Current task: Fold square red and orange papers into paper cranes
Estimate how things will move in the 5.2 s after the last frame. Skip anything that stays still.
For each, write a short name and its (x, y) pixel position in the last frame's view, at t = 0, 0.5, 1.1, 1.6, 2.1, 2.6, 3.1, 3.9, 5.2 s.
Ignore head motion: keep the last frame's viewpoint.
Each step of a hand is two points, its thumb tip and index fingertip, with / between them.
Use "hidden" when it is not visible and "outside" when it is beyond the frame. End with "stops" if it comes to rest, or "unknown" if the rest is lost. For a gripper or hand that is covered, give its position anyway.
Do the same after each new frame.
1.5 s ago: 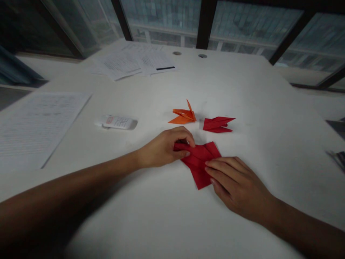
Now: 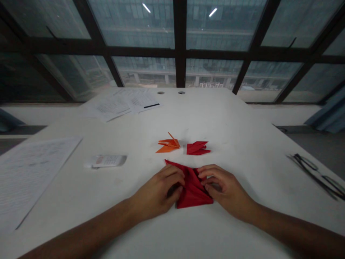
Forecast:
partly folded red paper: (191, 186) (188, 185) (190, 187) (190, 185) (190, 182) (193, 184) (192, 186) (191, 186) (192, 179)
left hand: (180, 189)/(184, 190) (184, 194)/(189, 186) (186, 193)/(184, 194) (185, 191)/(191, 184) (178, 189)/(193, 192) (184, 195)/(193, 192) (184, 190)/(191, 189) (184, 190)/(191, 170) (181, 185)/(185, 185)
right hand: (207, 183)/(198, 179) (203, 199)/(196, 204) (207, 184)/(201, 186) (200, 196)/(195, 188) (205, 195)/(198, 192) (205, 194)/(198, 192) (210, 187)/(198, 178) (204, 194)/(204, 194) (220, 199)/(211, 204)

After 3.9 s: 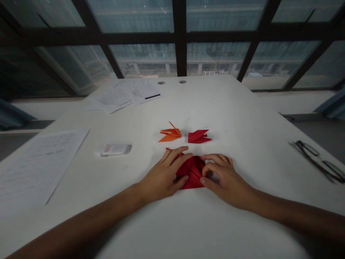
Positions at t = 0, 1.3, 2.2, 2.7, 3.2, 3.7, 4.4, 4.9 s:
partly folded red paper: (192, 171) (192, 164) (194, 173) (193, 172) (194, 180) stops
left hand: (185, 175)/(192, 157) (182, 170)/(186, 169) (186, 185)/(188, 178) (177, 168)/(176, 172) (183, 171)/(187, 170) (189, 188)/(192, 183) (189, 193)/(197, 181) (181, 196)/(196, 183)
right hand: (204, 178)/(205, 178) (218, 181)/(209, 185) (217, 167)/(204, 160) (209, 167)/(208, 164) (211, 167)/(207, 168) (213, 174)/(205, 178) (207, 178)/(202, 178) (208, 175)/(201, 168)

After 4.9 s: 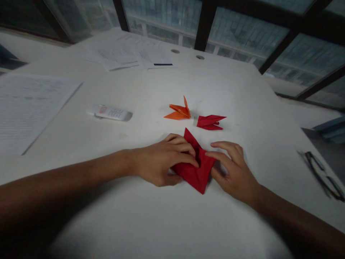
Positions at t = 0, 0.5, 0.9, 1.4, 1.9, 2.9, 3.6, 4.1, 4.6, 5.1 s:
partly folded red paper: (196, 163) (194, 163) (192, 161) (193, 162) (198, 156) (196, 154) (193, 155) (195, 164) (193, 165) (191, 162)
left hand: (180, 178)/(199, 170) (188, 190)/(198, 173) (191, 171)/(198, 160) (187, 177)/(201, 160) (189, 171)/(196, 162) (192, 157)/(197, 142) (189, 155)/(197, 141) (192, 163)/(196, 163) (191, 162)/(194, 164) (189, 170)/(200, 148)
right hand: (212, 164)/(207, 155) (204, 178)/(200, 157) (198, 189)/(196, 166) (200, 208)/(200, 198) (202, 188)/(203, 179) (201, 185)/(194, 177) (198, 191)/(188, 174) (208, 181)/(199, 176) (201, 175)/(195, 162) (201, 175)/(195, 161)

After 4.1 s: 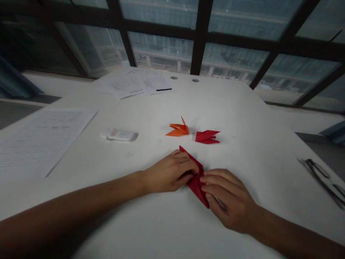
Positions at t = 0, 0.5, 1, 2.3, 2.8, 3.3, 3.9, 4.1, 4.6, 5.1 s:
left hand: (193, 177)/(197, 177) (192, 177)/(196, 178) (190, 184)/(199, 162) (195, 180)/(195, 171) (191, 169)/(195, 143) (191, 158)/(185, 163) (189, 160)/(186, 161) (195, 156)/(186, 160) (194, 155)/(185, 158) (190, 154)/(189, 135)
right hand: (209, 195)/(200, 190) (204, 190)/(196, 176) (203, 190)/(196, 175) (212, 174)/(211, 175) (208, 176)/(210, 162) (210, 178)/(207, 168) (209, 181)/(203, 175) (206, 188)/(199, 175) (206, 192)/(196, 183) (206, 222)/(194, 196)

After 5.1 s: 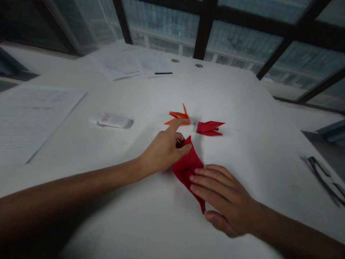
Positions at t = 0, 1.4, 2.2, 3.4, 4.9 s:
partly folded red paper: (190, 170) (195, 168) (194, 163) (194, 162) (198, 162)
left hand: (190, 146)/(191, 125) (182, 160)/(196, 158) (187, 167)/(188, 166) (190, 153)/(194, 144) (194, 170)/(197, 147)
right hand: (205, 218)/(193, 190) (203, 192)/(203, 198) (206, 189)/(202, 189) (202, 195)/(193, 184) (216, 181)/(204, 166)

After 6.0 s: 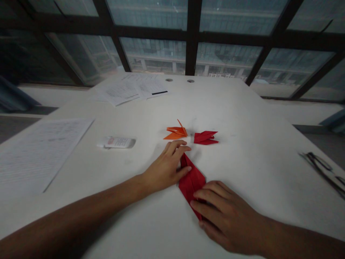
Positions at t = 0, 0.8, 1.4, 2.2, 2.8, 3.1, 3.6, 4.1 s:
partly folded red paper: (192, 183) (192, 185) (198, 194) (198, 188) (198, 188) (197, 188) (198, 190) (199, 190)
left hand: (188, 167)/(192, 152) (183, 154)/(186, 149) (196, 185)/(196, 175) (191, 177)/(195, 175) (189, 179)/(199, 183) (190, 190)/(197, 187) (194, 194)/(201, 193) (194, 192)/(201, 192)
right hand: (201, 221)/(192, 209) (201, 231)/(193, 219) (208, 196)/(205, 191) (210, 183)/(213, 187) (213, 183)/(208, 187) (212, 196)/(207, 196) (208, 200)/(202, 200) (212, 190)/(203, 194)

